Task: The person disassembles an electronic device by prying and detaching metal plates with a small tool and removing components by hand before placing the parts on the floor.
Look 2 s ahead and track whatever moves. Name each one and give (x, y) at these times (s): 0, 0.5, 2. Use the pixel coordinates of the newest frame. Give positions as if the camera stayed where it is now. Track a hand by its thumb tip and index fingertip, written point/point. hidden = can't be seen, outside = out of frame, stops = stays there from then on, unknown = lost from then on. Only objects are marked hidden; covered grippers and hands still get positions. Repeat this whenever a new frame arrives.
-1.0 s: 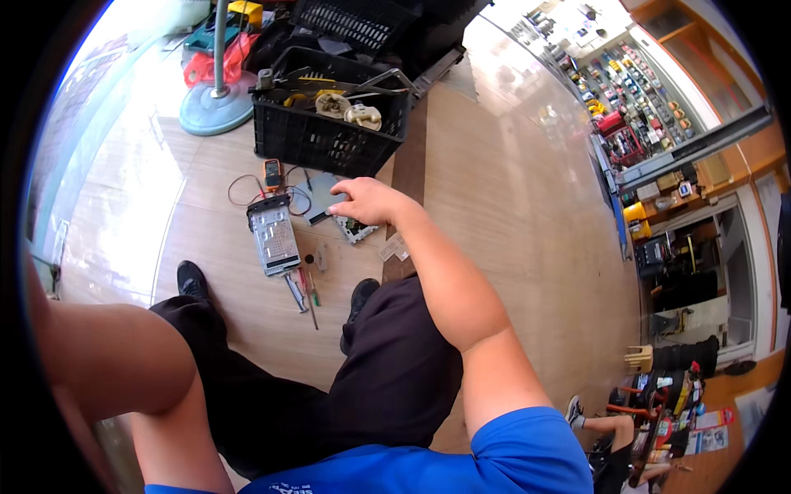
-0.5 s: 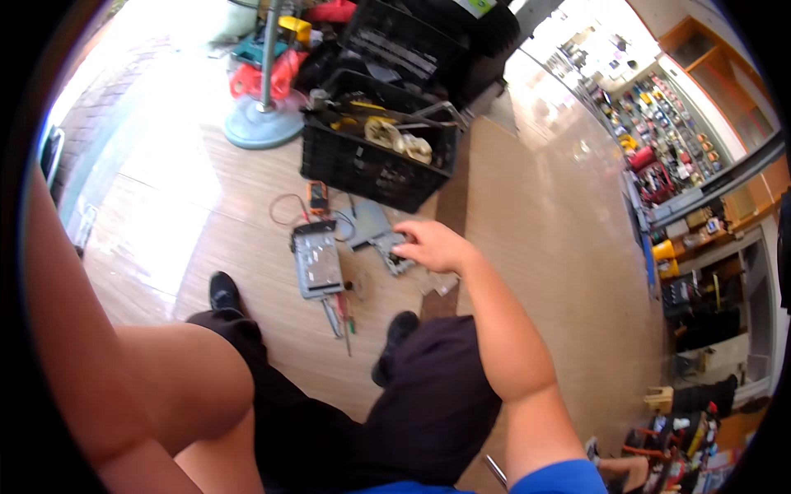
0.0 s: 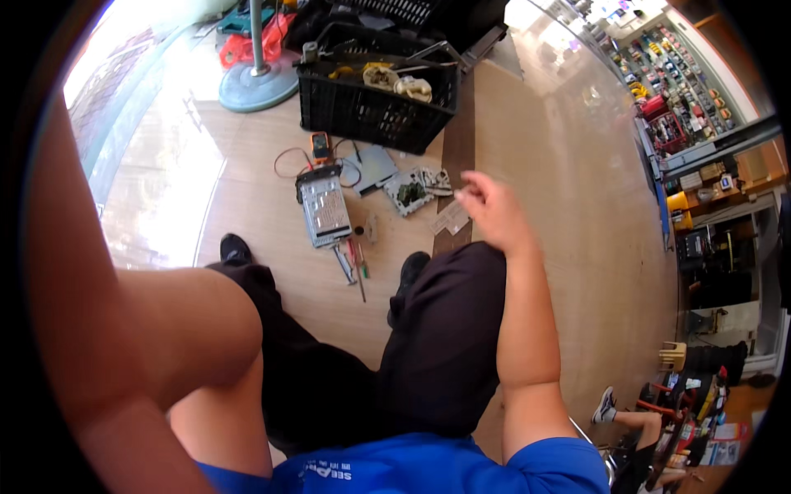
left hand: (82, 136)/(147, 38) outside (449, 365)/(437, 340)
right hand: (460, 193)/(465, 174) (473, 400)/(470, 402) (459, 379)/(460, 363)

